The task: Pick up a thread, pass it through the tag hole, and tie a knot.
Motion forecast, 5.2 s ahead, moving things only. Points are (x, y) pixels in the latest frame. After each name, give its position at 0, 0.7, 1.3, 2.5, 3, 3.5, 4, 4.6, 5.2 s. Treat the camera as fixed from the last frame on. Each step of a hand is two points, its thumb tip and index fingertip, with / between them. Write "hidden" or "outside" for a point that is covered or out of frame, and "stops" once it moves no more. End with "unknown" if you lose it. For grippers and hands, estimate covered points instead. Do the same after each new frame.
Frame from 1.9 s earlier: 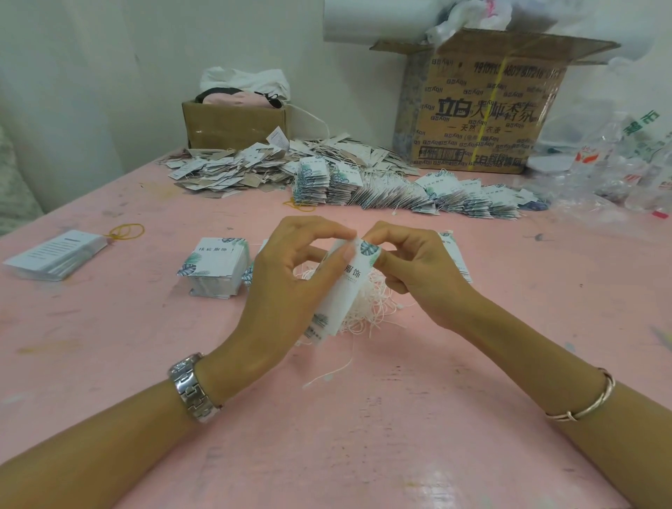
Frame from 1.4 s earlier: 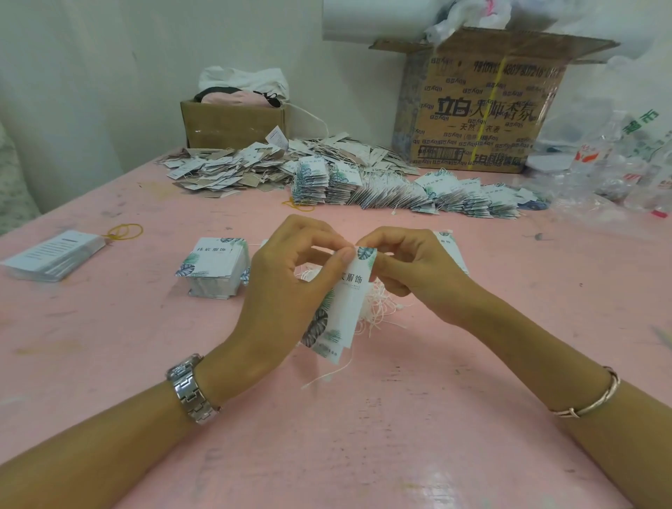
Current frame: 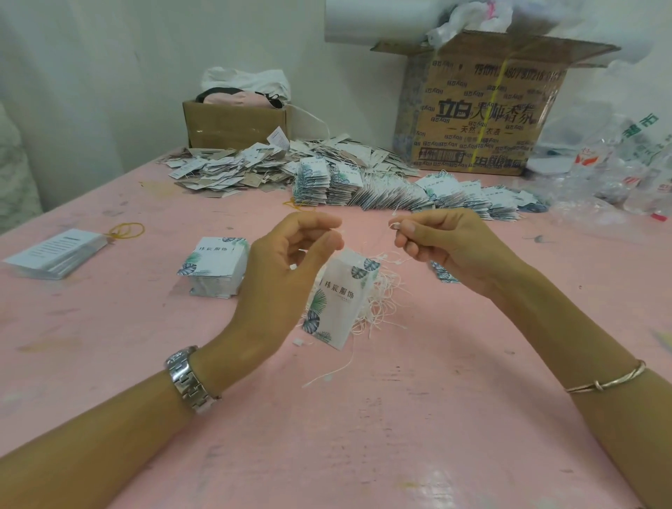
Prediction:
leaf-print paper tag pair: (340, 299) (346, 308) (351, 311) (344, 313) (350, 311) (352, 311) (319, 297) (324, 295) (328, 285)
white thread: (378, 250) (365, 252) (363, 258) (354, 261) (355, 254) (349, 256) (320, 223) (283, 221) (276, 226)
left hand: (341, 236)/(342, 224) (361, 256)/(362, 256) (360, 262)/(361, 267) (352, 264)/(353, 269) (355, 260)/(356, 265) (348, 260)/(346, 267) (318, 212)/(321, 215) (262, 190)/(262, 198) (250, 199)/(251, 204)
right hand: (405, 229)/(392, 229) (374, 244)/(368, 252) (366, 255)/(366, 261) (355, 258)/(360, 264) (360, 253)/(360, 259) (354, 254)/(354, 261) (334, 268)/(355, 222) (328, 277)/(342, 251) (349, 277)/(345, 268)

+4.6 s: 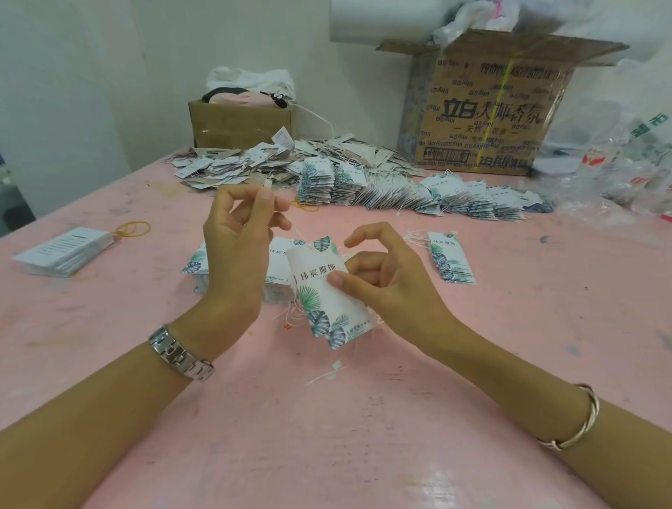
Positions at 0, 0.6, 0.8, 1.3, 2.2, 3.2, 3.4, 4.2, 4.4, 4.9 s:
leaf-print paper tag pair: (327, 293) (331, 284) (330, 287) (386, 242) (449, 244) (452, 250) stops
white thread: (287, 220) (280, 225) (279, 226) (324, 213) (418, 238) (416, 237) hidden hidden hidden hidden
white thread: hidden hidden hidden hidden hidden hidden hidden (355, 259) (350, 249) (390, 223)
left hand: (266, 189)/(266, 197) (254, 198)/(256, 203) (257, 198)/(257, 205) (294, 211)/(293, 212) (318, 225)/(314, 231) (330, 240)/(327, 245) (338, 255)/(337, 259) (360, 261)/(360, 265) (359, 265)/(354, 271) (344, 251)/(347, 262)
right hand: (331, 276)/(345, 251) (352, 276)/(348, 267) (353, 281)/(343, 268) (396, 241)/(385, 230) (460, 241)/(455, 239) (450, 237)/(446, 231) (385, 248)/(381, 246) (354, 261)/(358, 262) (361, 249)/(363, 250) (444, 199)/(452, 198)

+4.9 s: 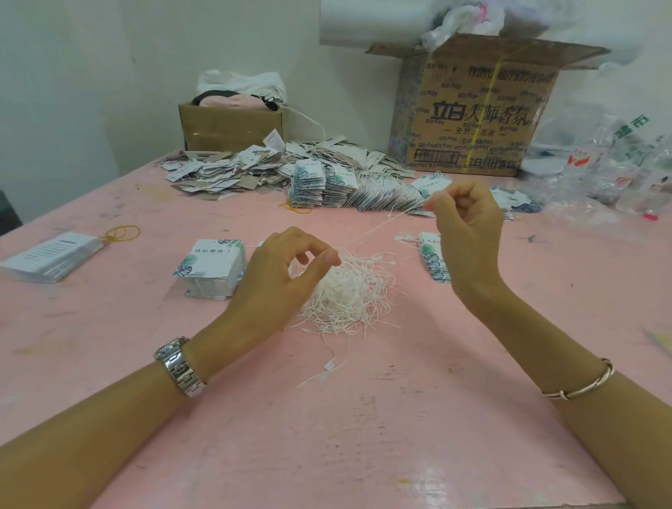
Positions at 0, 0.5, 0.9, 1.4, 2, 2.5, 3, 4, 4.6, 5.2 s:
leaf-print paper tag: (261, 262) (261, 262) (261, 262) (261, 262) (261, 262) (261, 262) (272, 265) (337, 254) (337, 266) (331, 272)
white thread: (380, 225) (363, 269) (333, 258) (338, 263) (337, 259) (334, 251) (335, 251) (343, 257) (351, 254) (347, 259)
left hand: (335, 253)/(338, 264) (321, 236)/(333, 263) (331, 244)/(336, 273) (336, 247)/(333, 280) (331, 244)/(322, 275) (287, 263)/(277, 240) (278, 290)/(280, 265) (324, 248)/(315, 263) (228, 223)/(175, 218) (209, 234)/(178, 248)
right hand: (432, 201)/(440, 199) (388, 281)/(392, 275) (336, 261)/(330, 256) (340, 265)/(337, 265) (339, 261)/(343, 265) (347, 253)/(341, 257) (347, 258)/(343, 263) (349, 247)/(349, 257) (356, 251)/(355, 255) (350, 256)/(351, 261)

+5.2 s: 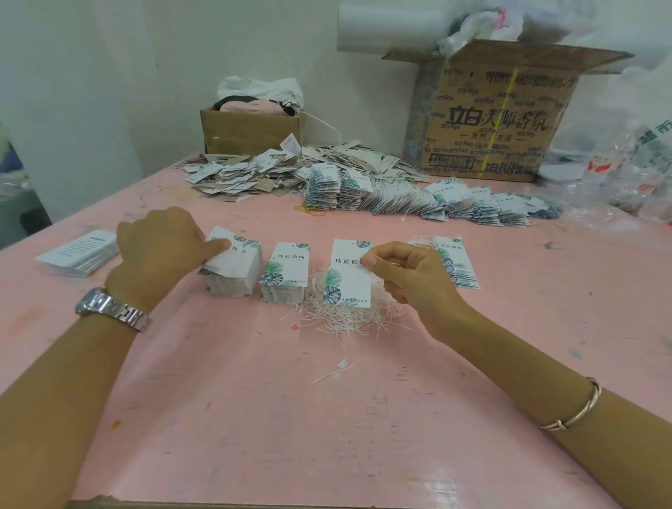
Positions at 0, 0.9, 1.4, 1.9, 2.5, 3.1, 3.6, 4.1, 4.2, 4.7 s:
leaf-print paper tag: (348, 273) (340, 268) (337, 268) (339, 269) (345, 271) (358, 280) (353, 280) (351, 297) (348, 300) (346, 286)
leaf-print paper tag: (230, 253) (340, 259) (336, 261) (338, 263) (342, 265) (356, 276) (351, 274) (351, 290) (349, 293) (348, 280)
white thread: (362, 261) (359, 255) (367, 260) (365, 264) (388, 226) (381, 235) (374, 248) (364, 248) (363, 251) (356, 256)
left hand: (229, 234)/(199, 247) (327, 236)/(328, 240) (331, 241)/(338, 245) (332, 244)/(333, 243) (338, 245)/(342, 245) (354, 253)/(357, 256) (352, 257)/(333, 225) (359, 253)/(359, 243) (357, 252)/(357, 247) (346, 255)/(345, 256)
right hand: (364, 258)/(366, 263) (359, 257)/(359, 259) (356, 261)/(357, 263) (354, 266)/(352, 265) (389, 230)/(386, 233) (376, 250)/(374, 243) (370, 257)/(363, 256) (367, 256)/(360, 257) (367, 257)/(359, 257) (365, 259)/(367, 270)

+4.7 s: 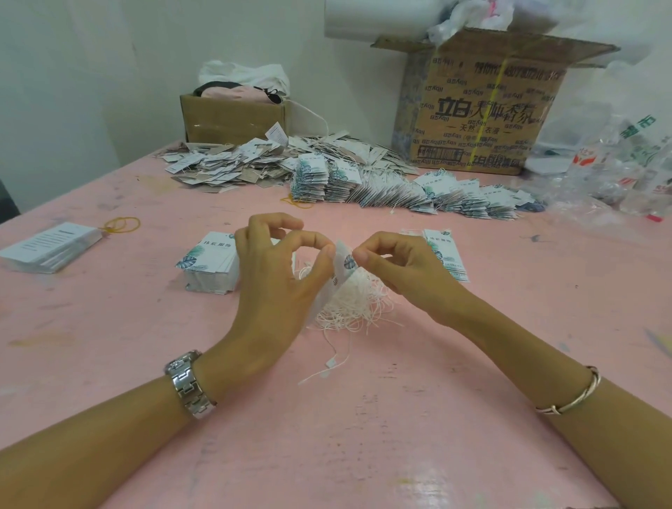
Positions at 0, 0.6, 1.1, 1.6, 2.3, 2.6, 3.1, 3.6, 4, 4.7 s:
leaf-print paper tag: (334, 281) (334, 283) (325, 287) (334, 297) (338, 301) (337, 301) (338, 303) (339, 307) (338, 307) (318, 288)
leaf-print paper tag: (336, 277) (343, 281) (330, 286) (336, 295) (340, 298) (339, 299) (340, 301) (341, 305) (340, 305) (318, 288)
white thread: (344, 250) (332, 242) (347, 244) (357, 241) (354, 246) (355, 249) (354, 254) (355, 266) (351, 267) (314, 212)
left hand: (334, 249)/(333, 250) (311, 226)/(313, 232) (314, 226)/(318, 215) (342, 237)/(345, 240) (349, 249)/(350, 254) (353, 253)/(352, 256) (352, 255)/(353, 256) (352, 264)/(347, 268) (348, 267)/(343, 270) (309, 192)/(312, 198)
right hand: (354, 253)/(356, 265) (382, 234)/(379, 251) (397, 224)/(377, 220) (374, 238)/(367, 238) (363, 246)/(360, 245) (360, 244)/(363, 247) (357, 251)/(359, 253) (359, 267)/(356, 267) (355, 268)/(355, 267) (330, 276)/(341, 226)

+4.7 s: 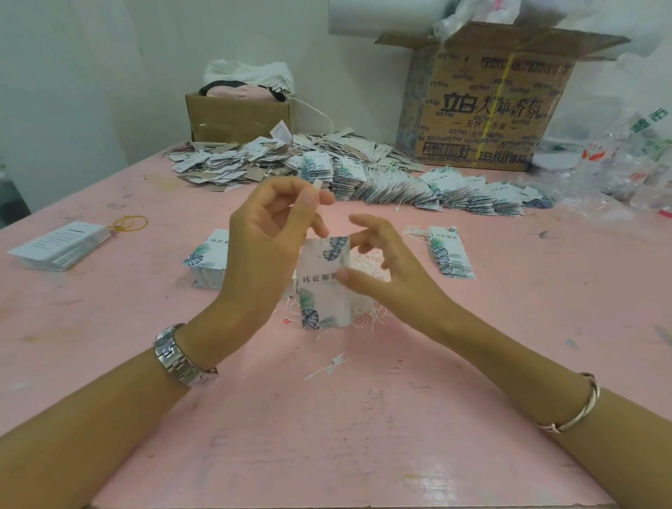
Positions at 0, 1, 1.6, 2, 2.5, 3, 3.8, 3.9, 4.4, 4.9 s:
leaf-print paper tag: (323, 283) (327, 274) (402, 218) (449, 234) (445, 244) (447, 245) (452, 248) stops
leaf-print paper tag: (323, 283) (327, 274) (402, 218) (449, 234) (445, 244) (447, 245) (452, 248) stops
white thread: (319, 208) (274, 203) (361, 201) (417, 231) (415, 232) (415, 232) (415, 231) (415, 231) hidden hidden
white thread: hidden hidden hidden hidden hidden hidden (357, 262) (352, 250) (351, 253) (363, 243)
left hand: (314, 189)/(317, 195) (248, 183)/(258, 187) (284, 203)/(272, 197) (293, 208)/(279, 197) (298, 214)/(285, 203) (322, 241)/(327, 239) (335, 252)/(337, 251) (341, 253)/(343, 245) (353, 260)/(350, 257) (357, 261)/(355, 248)
right hand: (335, 273)/(346, 223) (337, 282)/(337, 258) (423, 212)/(415, 207) (466, 233)/(463, 225) (460, 245)/(458, 241) (395, 241)/(391, 240) (357, 261)/(366, 272) (358, 252)/(362, 264) (356, 247)/(364, 254) (369, 230)/(371, 242)

